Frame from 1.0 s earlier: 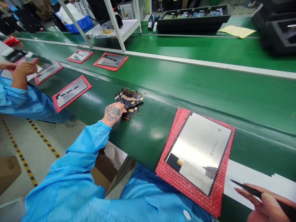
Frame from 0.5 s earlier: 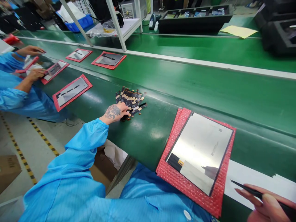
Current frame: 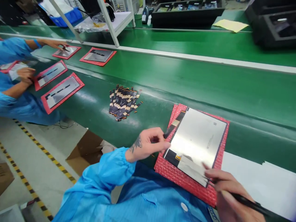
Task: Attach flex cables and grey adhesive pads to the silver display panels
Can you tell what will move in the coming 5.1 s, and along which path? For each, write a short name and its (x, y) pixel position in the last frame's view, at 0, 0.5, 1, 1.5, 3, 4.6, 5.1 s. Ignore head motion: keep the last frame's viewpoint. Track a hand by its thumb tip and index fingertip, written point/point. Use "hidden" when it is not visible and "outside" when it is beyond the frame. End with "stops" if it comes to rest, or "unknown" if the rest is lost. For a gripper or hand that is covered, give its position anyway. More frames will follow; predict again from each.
black tweezers: (240, 199) (204, 165) (194, 157) (189, 158) (188, 158) (220, 184) (275, 212)
silver display panel on red bubble wrap: (197, 146) (197, 146) (197, 146) (197, 146) (197, 146) (192, 129) (184, 69)
black flex cable: (175, 124) (208, 140) (204, 138) (199, 138) (198, 138) (196, 124) (187, 64)
left hand: (172, 143)/(159, 149) (189, 156)/(196, 157) (171, 159)/(177, 158) (169, 160)/(176, 162) (173, 164)/(177, 162) (171, 119)/(166, 115) (181, 39)/(174, 47)
right hand: (216, 184)/(209, 192) (186, 164)/(187, 169) (188, 153)/(188, 160) (188, 154)/(186, 161) (189, 155)/(184, 160) (206, 172)/(206, 160) unknown

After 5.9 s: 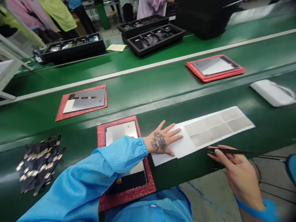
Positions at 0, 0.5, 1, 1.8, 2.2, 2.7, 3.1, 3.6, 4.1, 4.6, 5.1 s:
black tweezers: (230, 151) (226, 143) (224, 143) (237, 171) (247, 183) (165, 176) (162, 177) (162, 172) (162, 177) (162, 175) (162, 171)
grey adhesive pad: (202, 138) (202, 138) (202, 138) (194, 157) (182, 173) (125, 184) (121, 185) (125, 174) (130, 180) (130, 181) (129, 183)
white backing sheet with grey pads: (194, 136) (194, 136) (177, 148) (181, 146) (181, 143) stops
left hand: (176, 157)/(181, 137) (178, 153)/(178, 139) (194, 156)/(202, 137) (186, 137)/(201, 139) (175, 132)/(178, 133) (119, 181)/(123, 183) (118, 183)/(119, 183) (119, 176)/(116, 177) (123, 182)/(123, 171) (123, 184)/(123, 177) (121, 185)/(121, 189)
right hand: (214, 147)/(215, 146) (220, 139)/(218, 141) (216, 140)/(215, 143) (220, 164)/(220, 165) (225, 177)/(230, 174) (153, 179)/(161, 172) (152, 178)/(158, 172) (152, 171)/(158, 168) (153, 176)/(159, 174) (153, 175)/(158, 173) (157, 174)/(161, 171)

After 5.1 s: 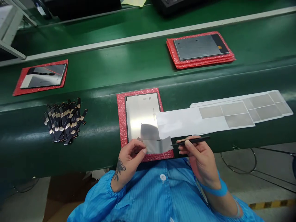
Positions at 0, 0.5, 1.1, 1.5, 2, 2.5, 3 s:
black tweezers: (191, 141) (186, 147) stops
right hand: (187, 142)/(186, 142) (178, 146)/(180, 145) (176, 146)/(177, 146) stops

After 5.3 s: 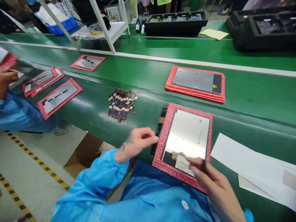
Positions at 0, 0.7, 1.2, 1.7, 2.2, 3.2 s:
black tweezers: (203, 165) (191, 153) (187, 155) (184, 157) (182, 156) (181, 158)
black flex cable: (160, 126) (198, 138) (197, 135) (193, 135) (191, 135) (190, 136)
left hand: (157, 137)/(151, 141) (171, 161)/(175, 155) (170, 163)/(175, 158) (167, 163)/(174, 163) stops
right hand: (190, 166)/(188, 163) (183, 152)/(182, 156) (181, 152)/(180, 156) (180, 154)/(182, 162) (180, 154)/(182, 162) (179, 155)/(178, 160)

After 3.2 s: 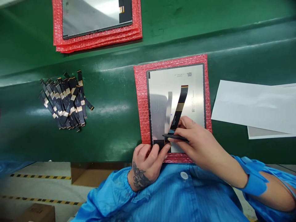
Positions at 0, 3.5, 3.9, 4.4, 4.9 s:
black tweezers: (176, 138) hidden outside outside outside
stack of display panels on red bubble wrap: (97, 14) (188, 139) (186, 125) (177, 89) (177, 89)
white backing sheet with grey pads: (257, 107) (257, 107) (260, 114) (253, 108) (249, 113)
left hand: (162, 152)/(168, 146) (181, 92)/(178, 82) (198, 58)/(183, 52) (234, 113)/(240, 99) outside

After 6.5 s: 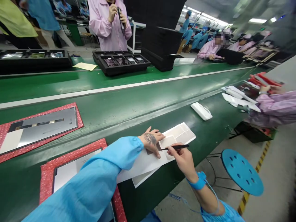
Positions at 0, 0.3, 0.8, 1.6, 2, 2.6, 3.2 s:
black tweezers: (176, 147) (174, 152) (194, 178) (135, 206) (139, 217) stops
grey adhesive pad: (158, 147) (153, 150) (156, 172) (96, 218) outside stops
left hand: (160, 157)/(166, 139) (165, 138)/(165, 138) (164, 131)/(168, 128) outside outside outside outside
right hand: (169, 146)/(170, 147) (166, 151)/(166, 153) (182, 175)/(182, 173) (121, 210)/(128, 200) (127, 221)/(133, 215) (127, 219)/(131, 217) (126, 220)/(131, 217)

